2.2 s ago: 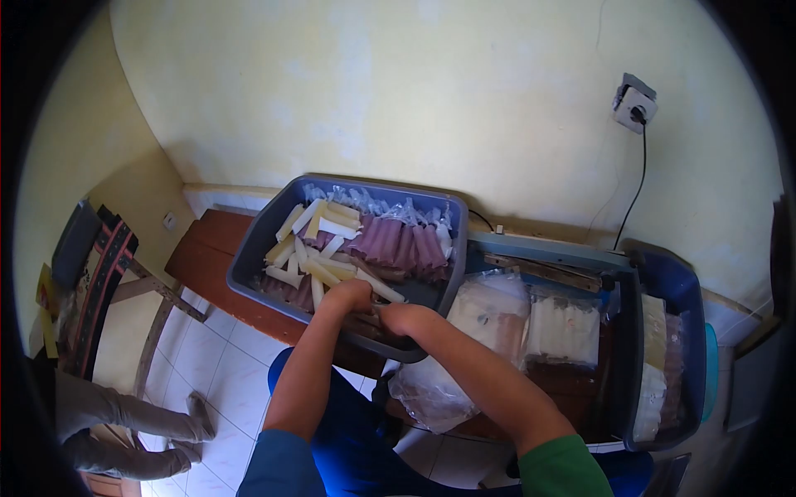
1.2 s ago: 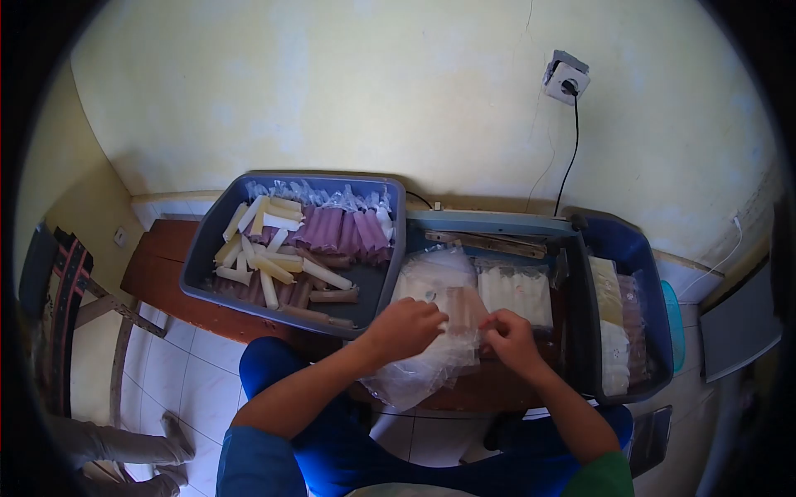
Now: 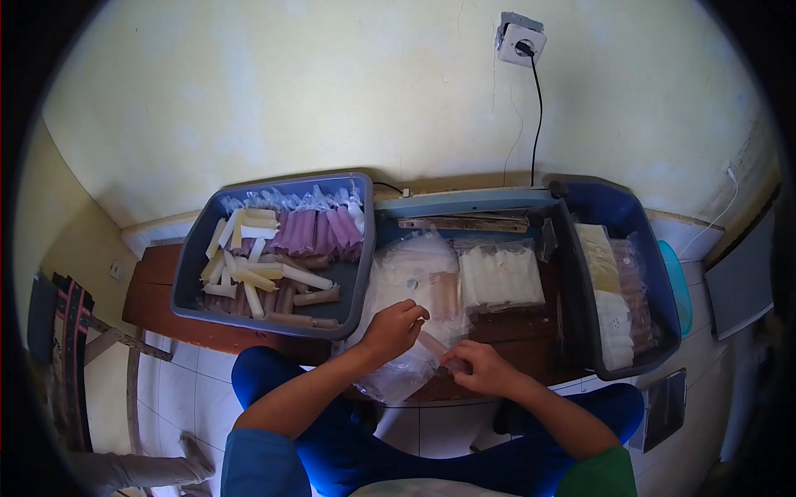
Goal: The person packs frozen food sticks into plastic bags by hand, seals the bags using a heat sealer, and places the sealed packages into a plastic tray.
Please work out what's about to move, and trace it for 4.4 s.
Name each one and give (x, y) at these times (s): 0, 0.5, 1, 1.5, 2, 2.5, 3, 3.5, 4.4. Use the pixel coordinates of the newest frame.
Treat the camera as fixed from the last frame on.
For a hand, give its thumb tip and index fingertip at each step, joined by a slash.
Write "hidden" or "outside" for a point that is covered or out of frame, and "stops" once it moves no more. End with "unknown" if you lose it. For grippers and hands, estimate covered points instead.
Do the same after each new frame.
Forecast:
brown frozen stick: (434, 345) (431, 330) (423, 298) (425, 293) stops
left hand: (420, 322)/(424, 318) (420, 333)/(427, 329) (415, 335)/(417, 330) (416, 306)/(415, 289) (417, 317)/(421, 290) (417, 319)/(421, 290) (411, 353)/(413, 338) (306, 298)/(304, 294) (321, 283)/(325, 269)
right hand: (455, 374)/(445, 363) (430, 345)/(432, 336) (427, 327)/(418, 303) (437, 327)/(433, 306) (433, 323)/(434, 311) (431, 324)/(433, 313) (423, 314)/(414, 299) (339, 301)/(336, 297) (323, 283)/(322, 281)

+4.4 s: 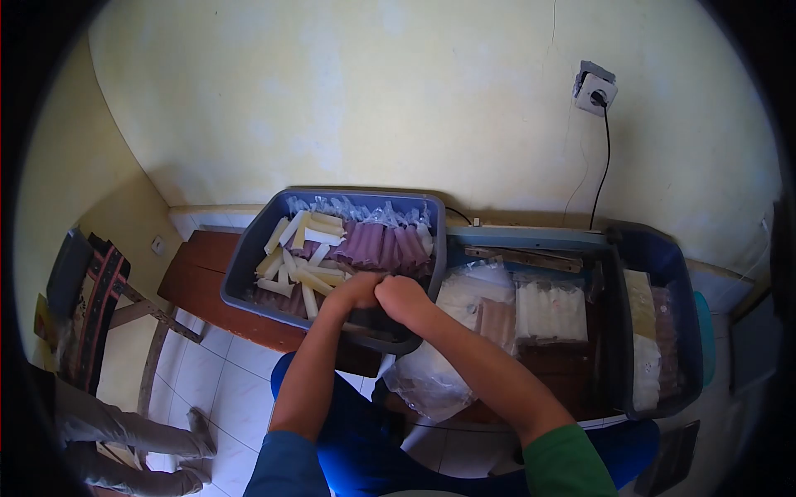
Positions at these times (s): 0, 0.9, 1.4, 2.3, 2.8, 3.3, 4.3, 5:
brown frozen stick: hidden (513, 351) (495, 366) (472, 374) (471, 365) (471, 349) (471, 327) (473, 317)
left hand: (383, 297)/(389, 284) (472, 373)/(478, 354) (469, 352)/(465, 348) (464, 351)/(470, 343) (465, 349)/(471, 343) (465, 355)/(472, 348) (456, 357)/(454, 352) (454, 341)/(464, 325)
right hand: (388, 297)/(386, 295) (515, 371)/(521, 350) (503, 387)/(504, 369) (468, 383)/(469, 364) (466, 374)/(469, 355) (467, 363)/(469, 350) (468, 358)/(468, 339) (470, 342)/(470, 324)

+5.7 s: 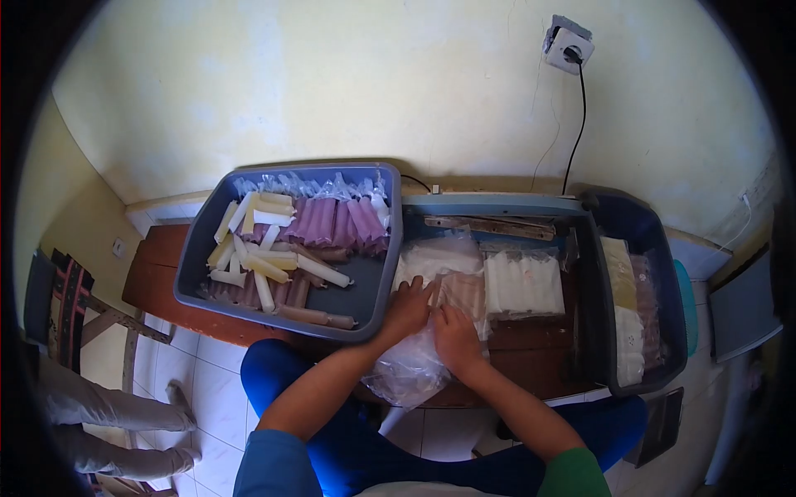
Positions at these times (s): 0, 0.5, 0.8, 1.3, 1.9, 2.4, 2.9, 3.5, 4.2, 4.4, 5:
brown frozen stick: (302, 314) (302, 314) (302, 314) (302, 314) (302, 314) (302, 314) (302, 314) (304, 309) (307, 303) (308, 302) (306, 292)
left hand: (427, 310)/(433, 285) (428, 312)/(434, 280) (430, 314)/(435, 282) (430, 313)/(433, 282) (431, 311)/(435, 280) (430, 314)/(434, 285) (426, 318)/(435, 287) (356, 321)/(361, 317) (300, 308)/(303, 306) (300, 310)/(302, 308) (297, 298)/(294, 293)
right hand: (437, 326)/(435, 310) (441, 323)/(440, 316) (441, 324)/(438, 315) (439, 325)/(436, 313) (439, 326)/(434, 313) (440, 326)/(437, 314) (441, 324)/(441, 319) (367, 293)/(361, 289) (326, 313)/(319, 312) (323, 317)/(315, 315) (313, 292)/(308, 280)

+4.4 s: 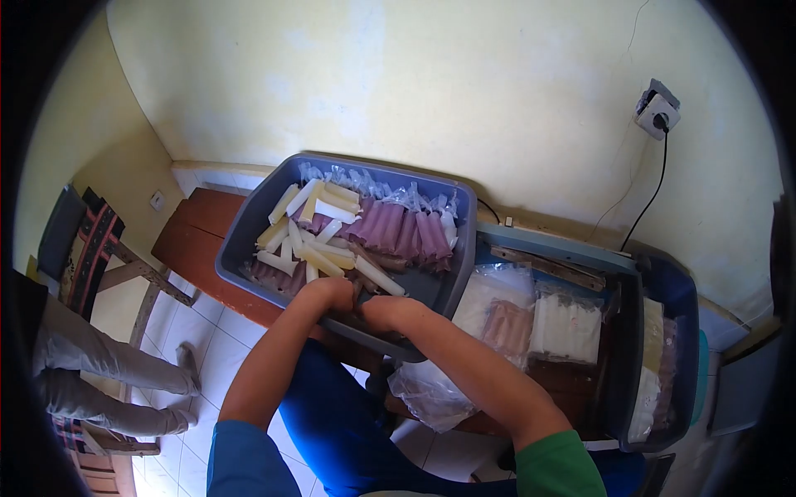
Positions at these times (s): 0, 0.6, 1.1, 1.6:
brown frozen stick: (358, 306) (359, 295) (368, 275) (518, 303)
left hand: (349, 311)/(349, 309) (348, 299)/(345, 293) (366, 293)/(370, 279) (496, 353)/(499, 342)
right hand: (372, 324)/(362, 320) (368, 298)/(365, 284) (377, 290)/(367, 273) (511, 330)/(513, 308)

